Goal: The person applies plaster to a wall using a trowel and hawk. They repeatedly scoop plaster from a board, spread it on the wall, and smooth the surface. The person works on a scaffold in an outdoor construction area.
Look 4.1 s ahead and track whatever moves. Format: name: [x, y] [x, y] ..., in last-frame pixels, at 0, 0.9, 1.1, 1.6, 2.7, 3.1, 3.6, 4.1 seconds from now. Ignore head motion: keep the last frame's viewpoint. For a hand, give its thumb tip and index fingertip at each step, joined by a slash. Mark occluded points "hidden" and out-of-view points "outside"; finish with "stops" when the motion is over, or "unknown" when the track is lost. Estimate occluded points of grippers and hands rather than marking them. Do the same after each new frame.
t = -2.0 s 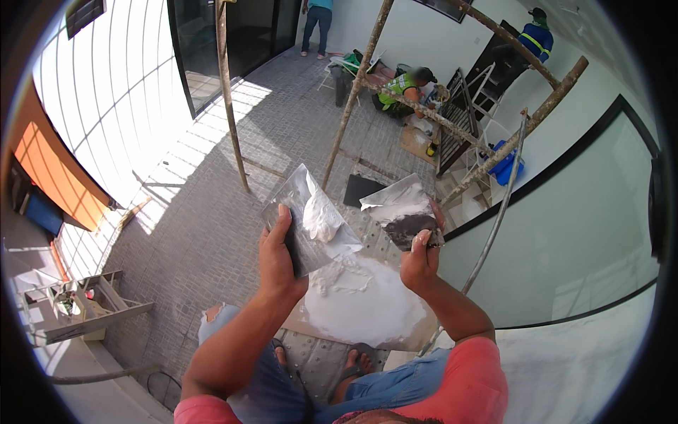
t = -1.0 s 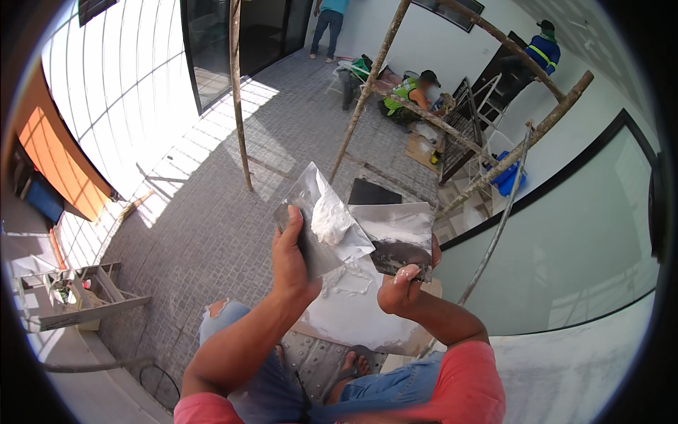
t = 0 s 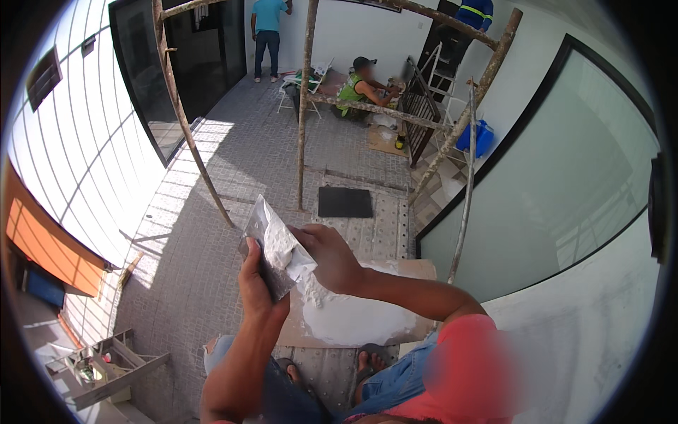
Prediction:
flat steel plaster scraper with dark grip: [276, 248] [274, 246] [278, 247] [301, 253] [225, 232] [284, 251] [279, 251] [254, 247]
flat steel plaster scraper with dark grip: [297, 235] [319, 238] [325, 238] [343, 202] [303, 237] [326, 213] [311, 250] [322, 196]
left hand: [249, 239]/[269, 229] [242, 240]/[265, 234] [246, 239]/[269, 234] [276, 232]/[290, 236] [194, 249]/[210, 238] [263, 253]/[275, 257] [256, 234]/[274, 233] [230, 228]/[249, 228]
right hand: [304, 254]/[295, 227] [305, 256]/[299, 227] [317, 267]/[313, 236] [350, 165]/[340, 169] [319, 212]/[314, 209] [327, 189]/[321, 182] [318, 295]/[307, 291] [328, 212]/[315, 194]

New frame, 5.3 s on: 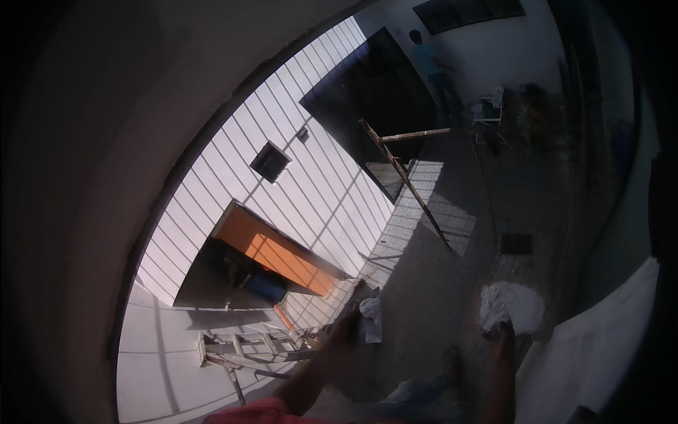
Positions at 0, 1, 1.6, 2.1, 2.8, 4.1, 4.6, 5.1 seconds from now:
flat steel plaster scraper with dark grip: [368, 315] [216, 410] [245, 422] [245, 415] [246, 420] [258, 419] outside [215, 421]
flat steel plaster scraper with dark grip: [496, 311] outside [171, 377] [106, 266] [87, 362] [99, 317] [102, 410] outside
left hand: [357, 304]/[371, 305] [192, 401]/[199, 397] [237, 421]/[243, 410] [229, 410]/[241, 404] [232, 415]/[241, 413] [243, 413]/[254, 410] [238, 419]/[247, 416] outside/[214, 410]
right hand: [502, 324]/[503, 317] outside [172, 391]/[181, 369] [120, 301]/[118, 262] [96, 375]/[84, 355] [113, 344]/[114, 315] [111, 419]/[103, 413] outside

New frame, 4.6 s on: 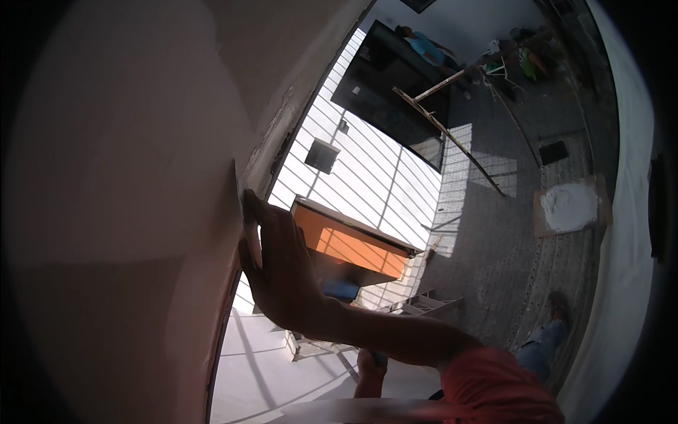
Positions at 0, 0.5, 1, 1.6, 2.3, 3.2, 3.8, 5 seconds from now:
flat steel plaster scraper with dark grip: [378, 358] [370, 273] [381, 240] [362, 279] [412, 289] [440, 263] [355, 264] [368, 330]
flat steel plaster scraper with dark grip: [245, 207] [410, 274] [445, 205] [414, 114] [512, 208] [467, 243] [444, 239] [277, 122]
left hand: [369, 338]/[377, 333] [368, 277]/[366, 264] [349, 236]/[357, 222] [347, 284]/[350, 281] [426, 298]/[412, 283] [422, 255]/[433, 250] [325, 262]/[331, 252] [356, 331]/[360, 322]
right hand: [242, 248]/[251, 198] [399, 294]/[384, 268] [464, 223]/[431, 221] [421, 122]/[406, 119] [518, 205]/[507, 201] [475, 269]/[455, 263] [449, 263]/[427, 249] [272, 159]/[276, 106]

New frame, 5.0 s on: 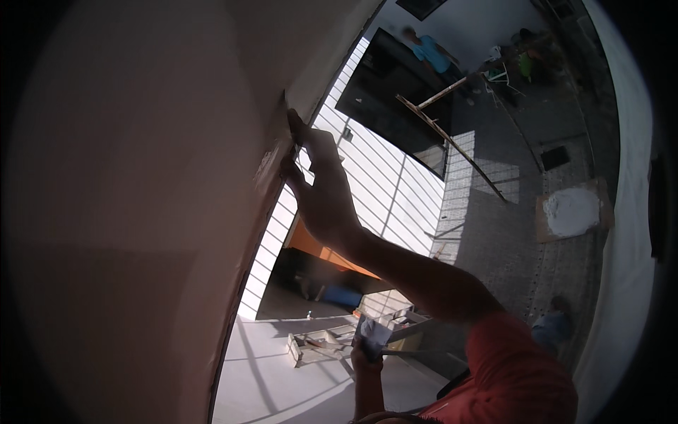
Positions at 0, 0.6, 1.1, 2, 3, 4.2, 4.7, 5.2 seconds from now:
flat steel plaster scraper with dark grip: [373, 335] [333, 326] [366, 272] [362, 304] hidden [355, 335] [357, 355] [376, 278]
flat steel plaster scraper with dark grip: [291, 132] [349, 327] [423, 218] [369, 39] [276, 326] [280, 141] [304, 341] [435, 235]
left hand: [362, 336]/[365, 328] [371, 329]/[362, 316] [337, 269]/[339, 258] [352, 302]/[348, 299] [353, 332]/[342, 320] [346, 332]/[351, 332] [364, 349]/[355, 331] [361, 269]/[363, 263]
right hand: [286, 168]/[291, 117] [366, 344]/[333, 333] [436, 239]/[413, 230] [371, 48]/[370, 38] [295, 351]/[260, 327] [278, 182]/[281, 133] [324, 358]/[289, 354] [449, 250]/[421, 251]

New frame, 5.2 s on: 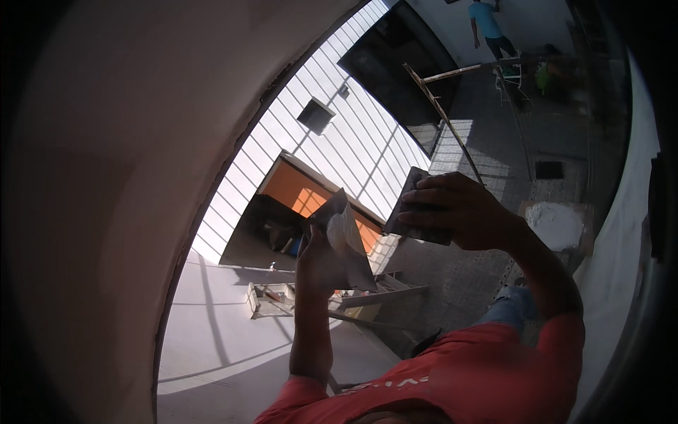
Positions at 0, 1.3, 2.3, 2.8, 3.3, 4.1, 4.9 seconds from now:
flat steel plaster scraper with dark grip: [341, 242] [329, 253] [362, 204] [397, 189] [412, 185] [336, 229] [338, 258]
flat steel plaster scraper with dark grip: [417, 208] outside [391, 189] [460, 165] [480, 189] outside outside
left hand: [326, 228]/[331, 222] [315, 249]/[318, 243] [351, 195]/[359, 195] [397, 188]/[390, 173] [392, 175]/[397, 167] [314, 223]/[317, 214] [315, 252]/[325, 243]
right hand: [430, 229]/[398, 222] outside [402, 213]/[375, 194] [474, 182]/[468, 153] [483, 213]/[469, 185] [399, 8]/[395, 15] [339, 2]/outside

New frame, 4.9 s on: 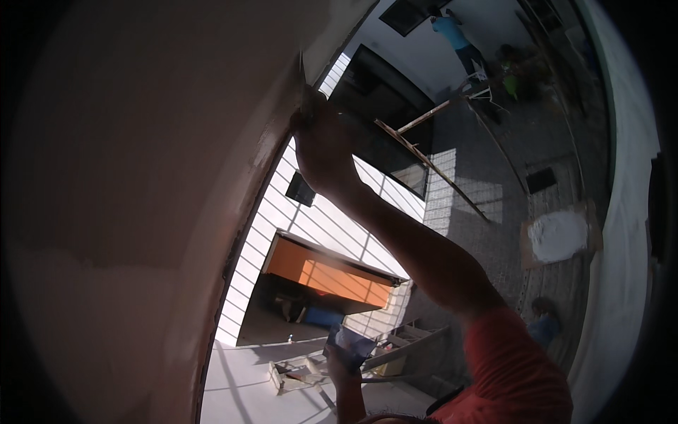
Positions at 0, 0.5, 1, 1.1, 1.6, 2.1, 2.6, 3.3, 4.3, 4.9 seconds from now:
flat steel plaster scraper with dark grip: [352, 346] [352, 321] [344, 329] [348, 334] [355, 347] [357, 350] [351, 346] [408, 341] [468, 284] [480, 217]
flat steel plaster scraper with dark grip: [305, 87] [357, 324] [390, 161] [368, 109] [336, 63] [315, 87] [222, 318] [510, 310] [550, 273] [560, 200]
left hand: [328, 346]/[337, 335] [377, 339]/[361, 320] [338, 332]/[340, 326] [346, 335]/[346, 331] [340, 347]/[349, 346] [343, 349]/[353, 347] [355, 372]/[352, 360] [401, 341]/[407, 339] [459, 281]/[465, 279] [470, 213]/[478, 211]
right hand: [291, 122]/[297, 88] [372, 332]/[345, 325] [391, 179]/[383, 161] [370, 130]/[366, 117] [338, 90]/[334, 87] [308, 121]/[312, 100] [227, 342]/[228, 292] [514, 314]/[506, 321] [555, 273]/[551, 282] [567, 197]/[561, 209]

